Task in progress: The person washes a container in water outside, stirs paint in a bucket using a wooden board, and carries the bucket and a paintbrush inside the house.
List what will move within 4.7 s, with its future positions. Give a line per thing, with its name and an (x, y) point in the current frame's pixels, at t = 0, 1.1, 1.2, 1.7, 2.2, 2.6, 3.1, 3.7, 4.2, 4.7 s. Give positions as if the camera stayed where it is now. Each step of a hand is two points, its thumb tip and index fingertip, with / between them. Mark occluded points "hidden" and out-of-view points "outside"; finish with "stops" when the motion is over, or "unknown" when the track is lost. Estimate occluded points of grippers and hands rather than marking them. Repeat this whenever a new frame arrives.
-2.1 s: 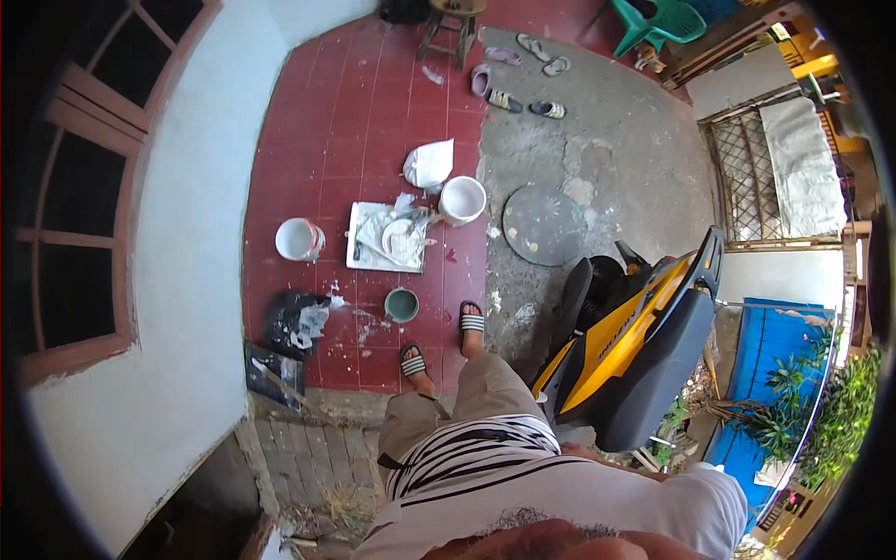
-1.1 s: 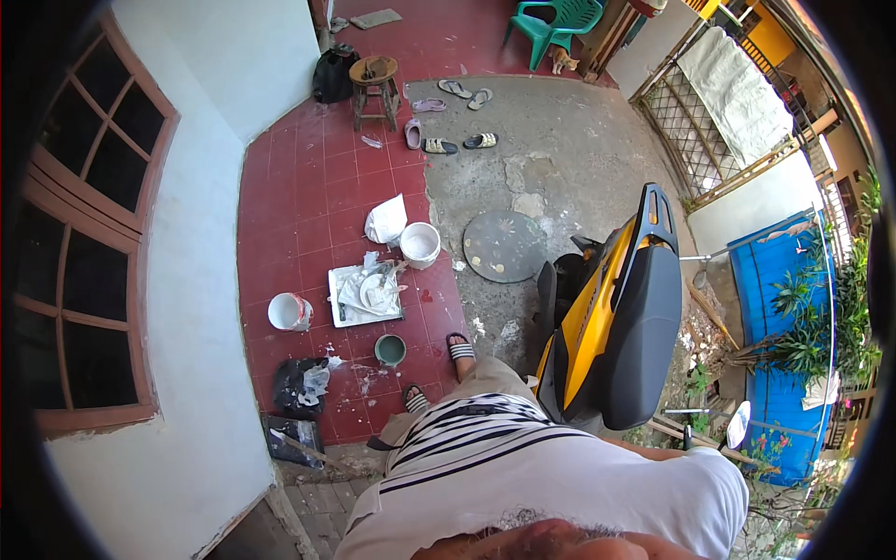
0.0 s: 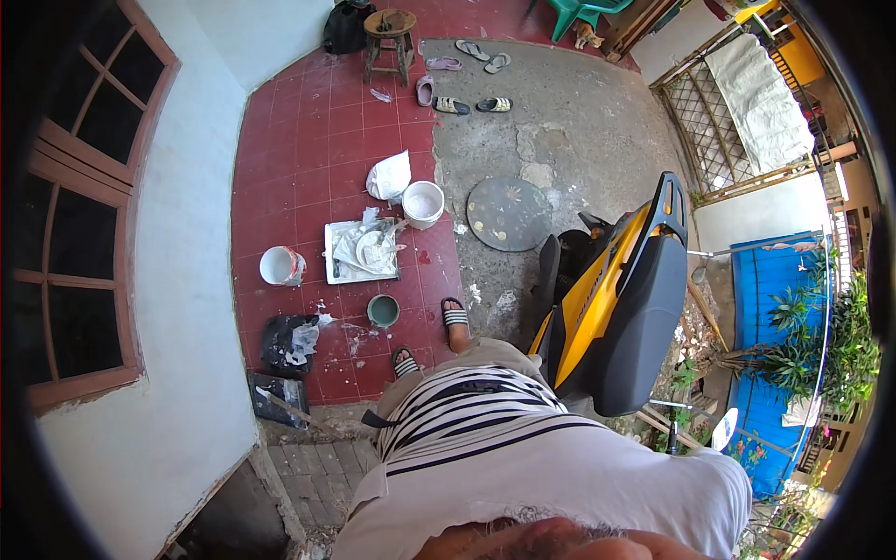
left hand: (379, 427)/(381, 425) (374, 456)/(377, 453) (376, 434)/(379, 430) (433, 389)/(431, 381) (440, 345)/(430, 347) (433, 342)/(422, 340) (422, 375)/(422, 380) (443, 420)/(435, 427) (444, 413)/(436, 429) (395, 353)/(399, 359)

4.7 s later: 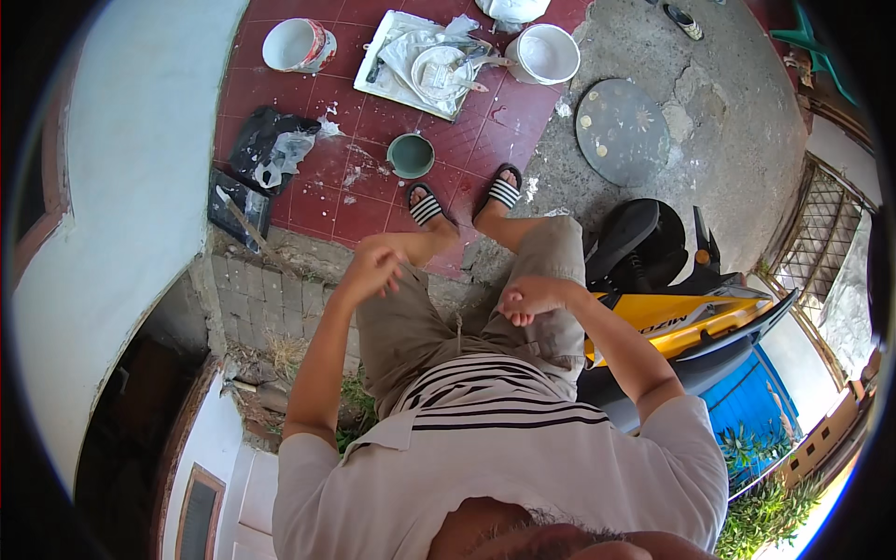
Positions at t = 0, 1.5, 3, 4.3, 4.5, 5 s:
green plastic water dipper: (410, 155) (429, 158) (589, 86) (601, 73) (600, 73) (608, 82)
left hand: (398, 258)/(400, 265) (408, 147)/(408, 146) (406, 112)/(406, 114) stops
right hand: (505, 318)/(512, 323) (450, 155)/(454, 153) (615, 94)/(614, 101) (624, 79)/(620, 84) (623, 81)/(618, 85) (628, 103)/(623, 105)

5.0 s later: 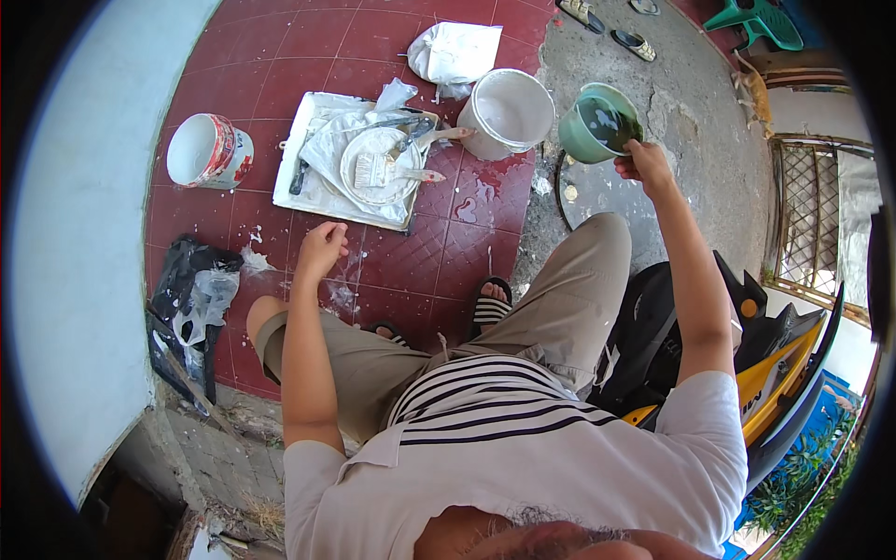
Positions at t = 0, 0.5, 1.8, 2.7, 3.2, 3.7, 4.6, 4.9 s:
green plastic water dipper: (599, 123) (507, 201) (357, 273) (352, 279) stops
plain white paint bucket: (507, 113) (507, 113) (507, 113) (507, 113) (507, 113) (507, 113) (499, 161) (496, 161)
long dark wooden board: (190, 385) (190, 385) (195, 405) (382, 78) (752, 80) (697, 117) (613, 120) (601, 148)
left hand: (344, 225)/(345, 231) (278, 220)/(286, 217) (241, 433)/(241, 444) (316, 138)/(297, 95) (483, 115)/(469, 96) (490, 126)/(467, 122) (472, 185)/(460, 178) (449, 199)/(447, 198)
right hand: (627, 145)/(620, 152) (542, 201)/(546, 211) (371, 264)/(383, 249) (459, 63)/(444, 19) (703, 68)/(721, 69) (661, 100)/(657, 103) (551, 139)/(554, 144) (536, 154)/(537, 149)

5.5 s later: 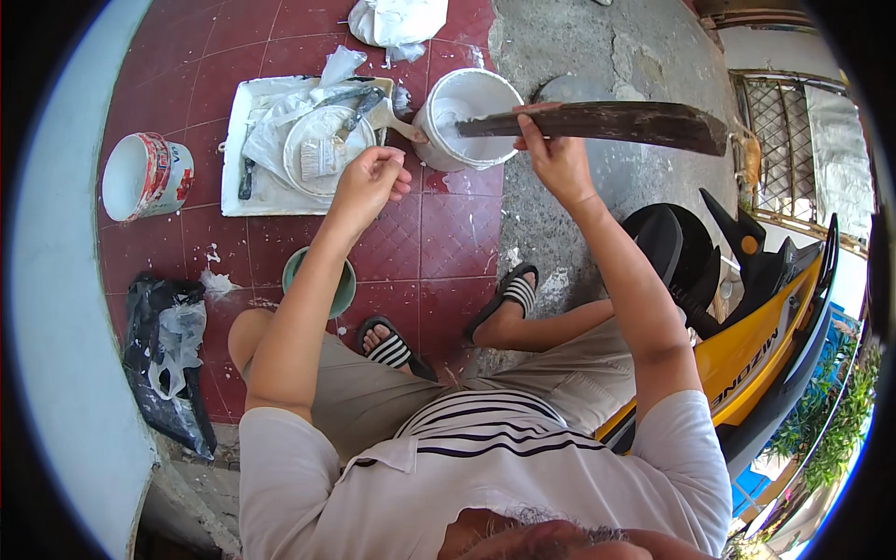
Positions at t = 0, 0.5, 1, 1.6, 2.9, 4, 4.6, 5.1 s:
long dark wooden board: (595, 122) (588, 104) (593, 88) (603, 81) (589, 64) (605, 66) (603, 78) (600, 77)
left hand: (402, 159)/(404, 159) (332, 169)/(339, 170) (404, 153)/(405, 153) (403, 165)/(403, 164) (380, 180)/(375, 179) (388, 185)/(379, 185) (392, 190)/(383, 190) (393, 191)/(384, 190)
right hand: (527, 119)/(524, 114) (521, 101)/(518, 95) (522, 94)/(518, 91) (527, 87)/(528, 87) (526, 95)/(526, 96) (541, 86)/(542, 87) (532, 85)/(528, 87) (533, 84)/(530, 84)

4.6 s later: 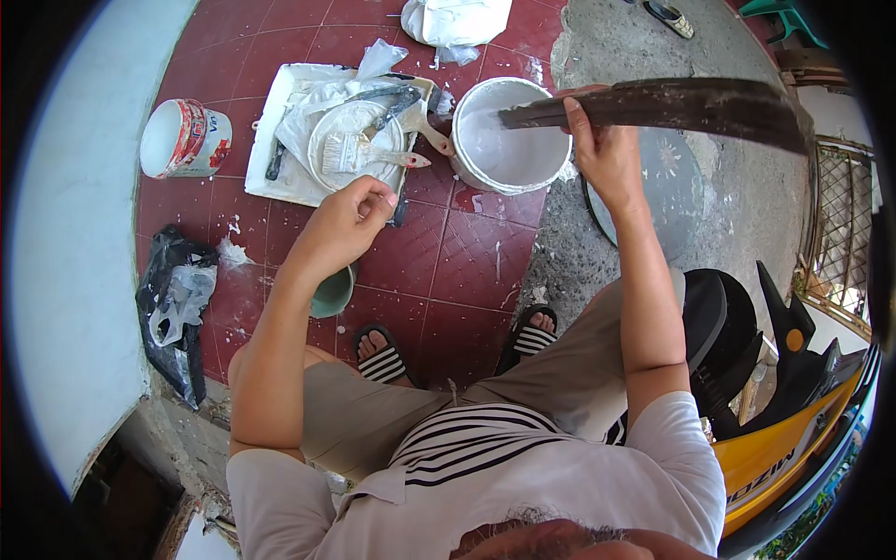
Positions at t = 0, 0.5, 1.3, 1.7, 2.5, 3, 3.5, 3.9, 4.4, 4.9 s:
long dark wooden board: (658, 105) (655, 103) (651, 80) (639, 80) (650, 111) (647, 109) (647, 110) (658, 99) (659, 98) (655, 83)
right hand: (570, 102)/(568, 105) (572, 102)/(571, 102) (578, 100)/(586, 107) (561, 111)/(562, 112) (559, 107)/(558, 103) (564, 107)/(560, 101) (556, 106)/(555, 103) (569, 101)/(573, 103) (569, 103)/(571, 100) (576, 104)/(579, 105)

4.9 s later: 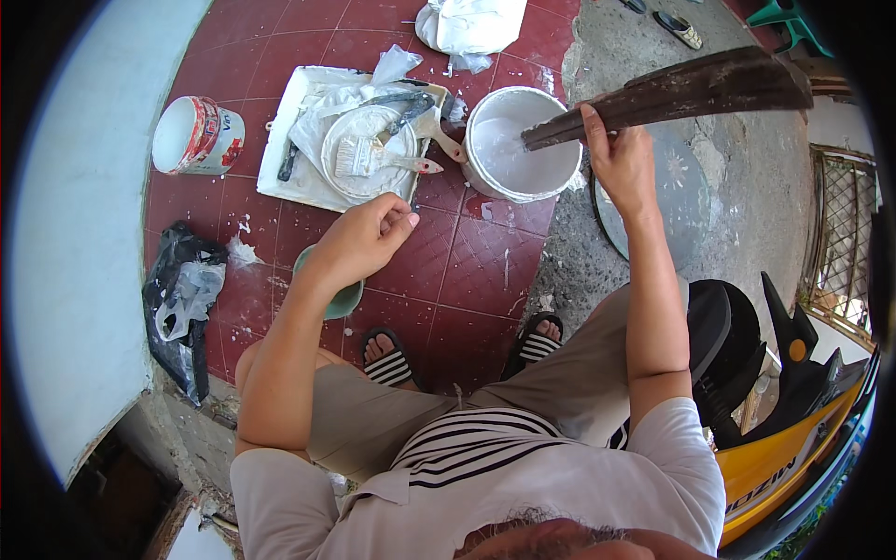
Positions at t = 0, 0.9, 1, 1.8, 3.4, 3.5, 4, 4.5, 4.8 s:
long dark wooden board: (665, 95) (655, 93) (664, 93) (647, 103) (650, 98) (668, 97) (665, 97) (667, 96) (651, 124)
right hand: (589, 114)/(591, 115) (583, 126)/(582, 125) (591, 122)/(591, 121) (568, 124)/(565, 121) (577, 126)/(575, 123) (586, 123)/(586, 121) (589, 124)/(587, 124) (589, 125)/(591, 122) (568, 128)/(568, 120)

